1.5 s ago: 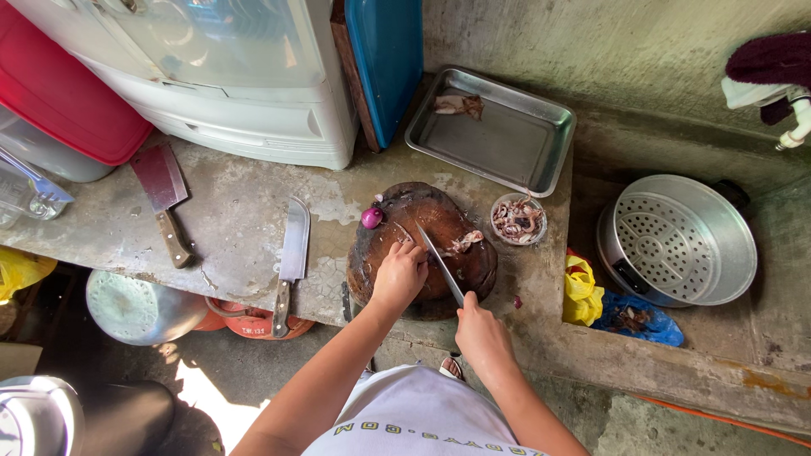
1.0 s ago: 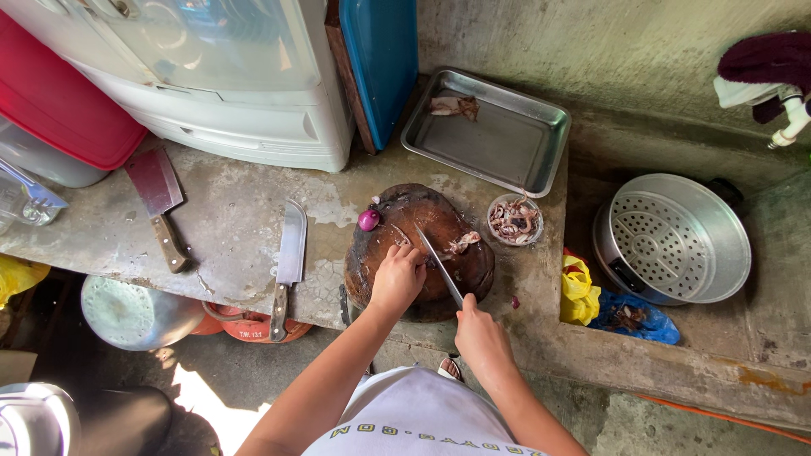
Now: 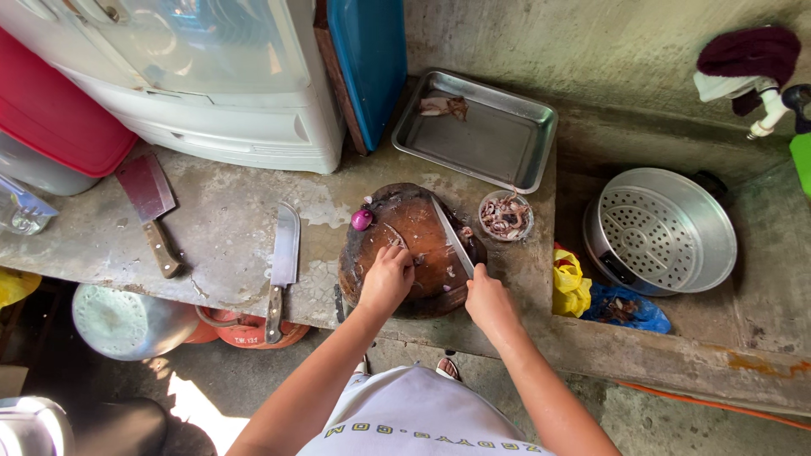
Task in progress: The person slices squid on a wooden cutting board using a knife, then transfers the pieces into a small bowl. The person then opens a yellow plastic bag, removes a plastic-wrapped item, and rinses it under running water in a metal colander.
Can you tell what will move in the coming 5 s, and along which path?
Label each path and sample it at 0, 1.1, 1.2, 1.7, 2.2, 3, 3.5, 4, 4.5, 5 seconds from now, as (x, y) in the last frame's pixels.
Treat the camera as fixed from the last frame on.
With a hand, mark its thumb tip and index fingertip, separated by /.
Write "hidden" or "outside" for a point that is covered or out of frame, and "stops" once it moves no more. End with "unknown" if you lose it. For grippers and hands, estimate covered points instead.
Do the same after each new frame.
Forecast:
long pointed chef's knife: (464, 257) (479, 263) (469, 274) (468, 322) (477, 315) (442, 288) (437, 282) (424, 259) (427, 265) (477, 264)
squid head with tentacles: (402, 247) (426, 254) (424, 252) (419, 252) (413, 250) (408, 252) (405, 251) (405, 253) (408, 261) (414, 247)
left hand: (409, 269)/(408, 265) (429, 248)/(424, 240) (418, 253)/(418, 239) (417, 249)/(408, 236) (399, 260)/(385, 245) (407, 258)/(405, 253) (405, 257)/(409, 249) (406, 256)/(408, 250) (406, 268)/(407, 264) (416, 238)/(413, 231)
right hand: (469, 280)/(477, 278) (482, 290)/(491, 292) (473, 297)/(482, 296) (478, 339)/(489, 341) (485, 333)/(492, 331) (450, 312)/(460, 314) (442, 308)/(452, 311) (427, 283)/(438, 284) (431, 289)/(443, 291) (475, 283)/(480, 290)

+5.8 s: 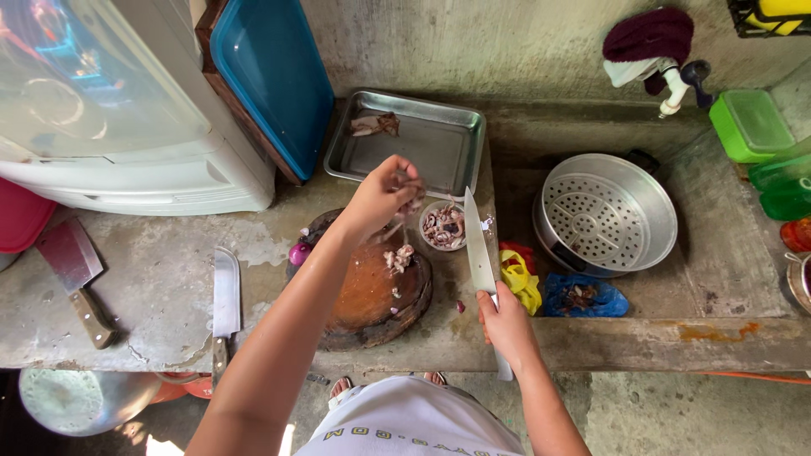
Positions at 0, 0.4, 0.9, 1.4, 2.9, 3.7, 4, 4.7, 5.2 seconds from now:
long pointed chef's knife: (482, 274) (516, 285) (526, 295) (515, 282) (393, 299) (414, 289) (464, 266) (513, 286) (482, 251)
squid head with tentacles: (405, 199) (453, 172) (460, 203) (464, 205) (349, 258) (355, 258) (390, 252) hidden hidden
pale squid piece with brown end: (374, 124) (374, 124) (374, 124) (374, 124) (374, 124) (374, 124) (374, 124) (378, 127) (384, 139)
left hand: (416, 189)/(414, 178) (462, 181)/(466, 160) (461, 199)/(470, 187) (471, 199)/(469, 194) (341, 276)/(340, 270) (332, 254)/(338, 243) (381, 250)/(383, 239) (380, 139)/(378, 115) (385, 135)/(383, 128)
right hand: (478, 293)/(482, 300) (510, 304)/(509, 310) (520, 314)/(521, 319) (510, 303)/(509, 306) (410, 319)/(419, 313) (423, 310)/(435, 307) (468, 290)/(477, 287) (503, 278)/(510, 273) (484, 271)/(493, 258)

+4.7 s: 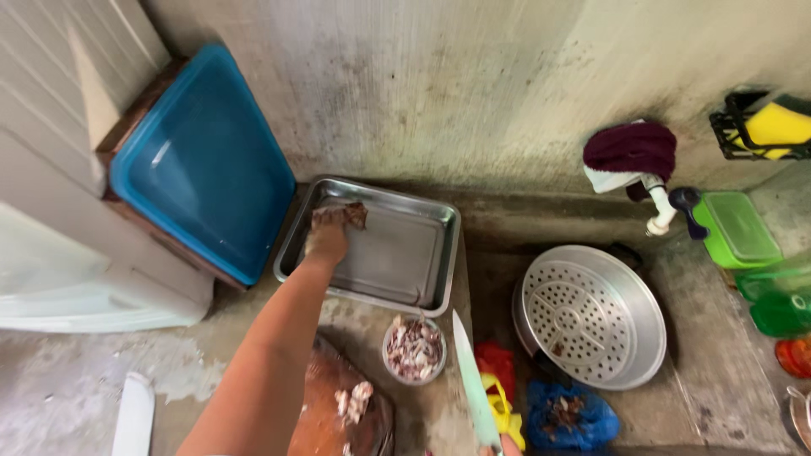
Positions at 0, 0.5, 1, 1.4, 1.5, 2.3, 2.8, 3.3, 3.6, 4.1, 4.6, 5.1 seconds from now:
long pointed chef's knife: (483, 421) (449, 373) (342, 383) (333, 421) (338, 427) (321, 423) (330, 432) (310, 419) (303, 406) (312, 434) stops
pale squid piece with brown end: (340, 215) (342, 243) (270, 392) (276, 390) (287, 406) (281, 417) (286, 412) (286, 415) stops
left hand: (342, 228)/(340, 203) (343, 239)/(340, 230) (278, 383)/(291, 358) (279, 422)/(278, 396) (276, 439)/(286, 411) (281, 434)/(285, 417) (282, 435)/(286, 417) (283, 434)/(289, 420) (281, 433)/(287, 420) (274, 437)/(282, 424) (272, 437)/(278, 424) (277, 438)/(278, 431)
right hand: (472, 411)/(480, 401) (451, 401)/(462, 381) (350, 406)/(363, 399) (349, 450)/(363, 440) (356, 455)/(370, 446) outside/(349, 450) outside (325, 454)/(336, 443) (316, 438)/(328, 426) outside/(342, 455) outside/(341, 453) outside

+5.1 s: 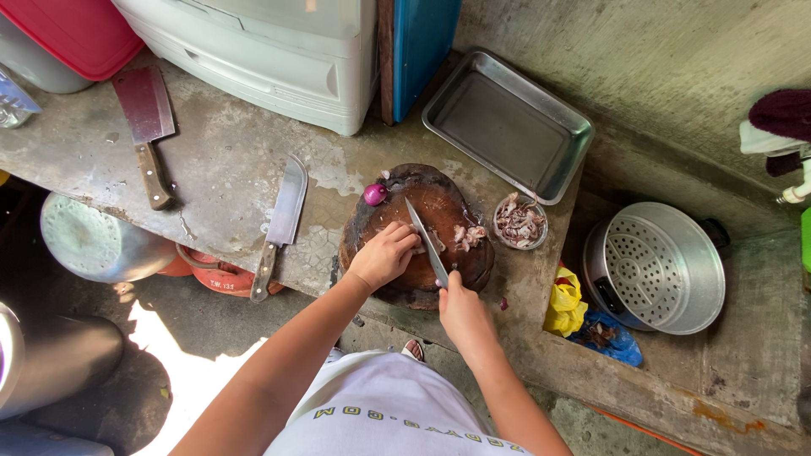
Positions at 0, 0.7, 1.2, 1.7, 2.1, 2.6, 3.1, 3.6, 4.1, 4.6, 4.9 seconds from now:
long pointed chef's knife: (436, 262) (445, 273) (418, 236) (433, 269) (414, 239) (430, 273) (413, 240) (432, 271) (435, 263) (418, 236) (434, 268)
left hand: (412, 251)/(415, 246) (405, 253)/(409, 245) (407, 252)/(411, 246) (402, 253)/(407, 244) (403, 254)/(407, 246) (398, 252)/(401, 246) (400, 254)/(403, 245) (401, 240)/(401, 235) (408, 250)/(408, 241) stops
right hand: (442, 289)/(452, 286) (451, 300)/(462, 300) (421, 259)/(432, 251) (442, 296)/(453, 296) (418, 264)/(428, 258) (436, 301)/(448, 302) (416, 266)/(427, 264) (437, 295)/(448, 298) (440, 291)/(452, 293) (421, 256)/(430, 249) (439, 292)/(450, 293)

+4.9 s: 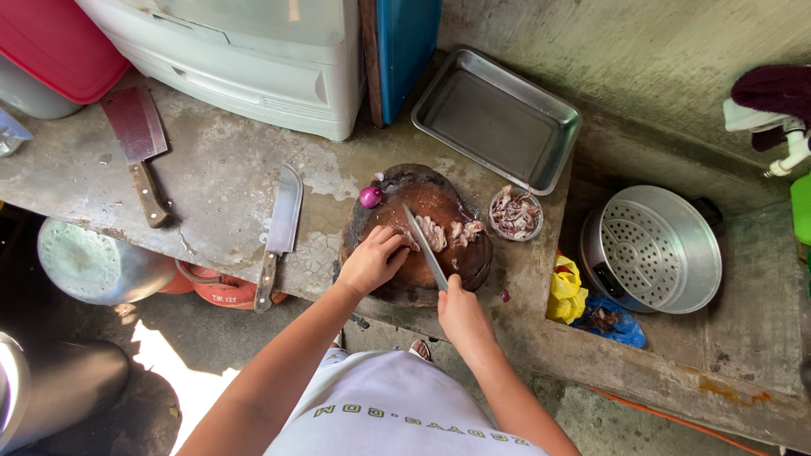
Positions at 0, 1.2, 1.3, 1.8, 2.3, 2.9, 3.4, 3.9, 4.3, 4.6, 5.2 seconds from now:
long pointed chef's knife: (433, 266) (427, 265) (418, 270) (413, 258) (498, 272) (474, 277) (504, 303) (609, 381) (698, 370) (629, 301) (452, 273)
pale squid piece with brown end: (424, 234) (422, 236) (426, 238) (426, 238) (431, 241) (441, 243) (452, 253) (452, 253) (452, 253) (452, 253) (430, 245)
small heap of chopped squid: (466, 231) (466, 231) (466, 231) (466, 231) (466, 231) (455, 240) (465, 247) (478, 258) (478, 258) (478, 258) (442, 246)
left hand: (405, 253)/(405, 246) (397, 253)/(398, 248) (396, 255)/(395, 250) (393, 252)/(394, 242) (416, 235)/(415, 213) (436, 269)/(427, 220) (449, 250)/(459, 245) (580, 289)/(579, 281) (642, 285)/(644, 280) (537, 224)/(541, 214) (430, 265)/(419, 216)
right hand: (440, 290)/(451, 289) (435, 291)/(446, 292) (427, 290)/(437, 291) (418, 280)/(429, 278) (494, 292)/(503, 295) (476, 299)/(485, 302) (499, 324)/(506, 332) (599, 391)/(599, 401) (689, 383)/(687, 390) (630, 321)/(630, 323) (460, 290)/(467, 288)

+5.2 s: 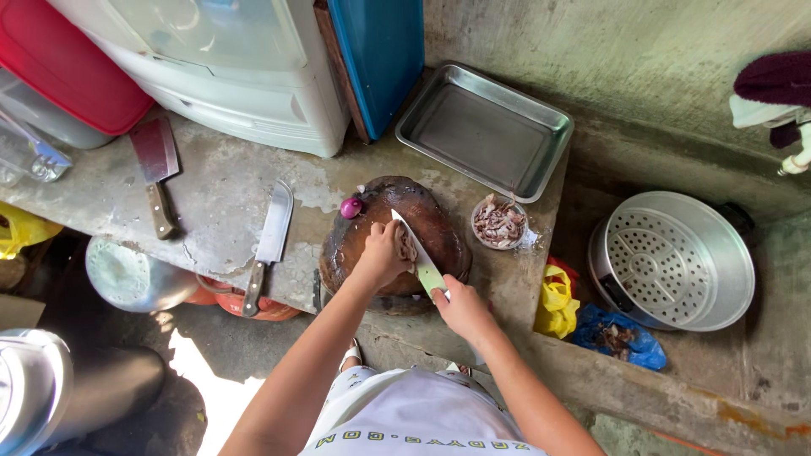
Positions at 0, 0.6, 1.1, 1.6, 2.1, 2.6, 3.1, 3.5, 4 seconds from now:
long pointed chef's knife: (428, 275) (485, 259) (578, 272) (608, 296) (612, 292) (619, 295) (610, 289) (618, 291) (550, 255)
pale squid piece with brown end: (404, 247) (477, 217) (514, 226) stops
small heap of chopped squid: (408, 247) (482, 218) hidden hidden hidden hidden hidden hidden hidden
left hand: (408, 267)/(397, 220) (469, 228)/(474, 205) (501, 207)/(488, 195) (519, 201)/(514, 195) (510, 232)/(527, 210) (515, 204)/(511, 198) (544, 242)/(556, 233) (550, 257)/(557, 253) (469, 206)/(471, 196)
right hand: (435, 291)/(444, 290) (475, 270)/(482, 273) (575, 283)/(581, 289) (607, 312)/(611, 318) (614, 308)/(619, 315) (620, 311)/(624, 317) (612, 306)/(618, 313) (619, 306)/(622, 315) (554, 279)/(555, 267)

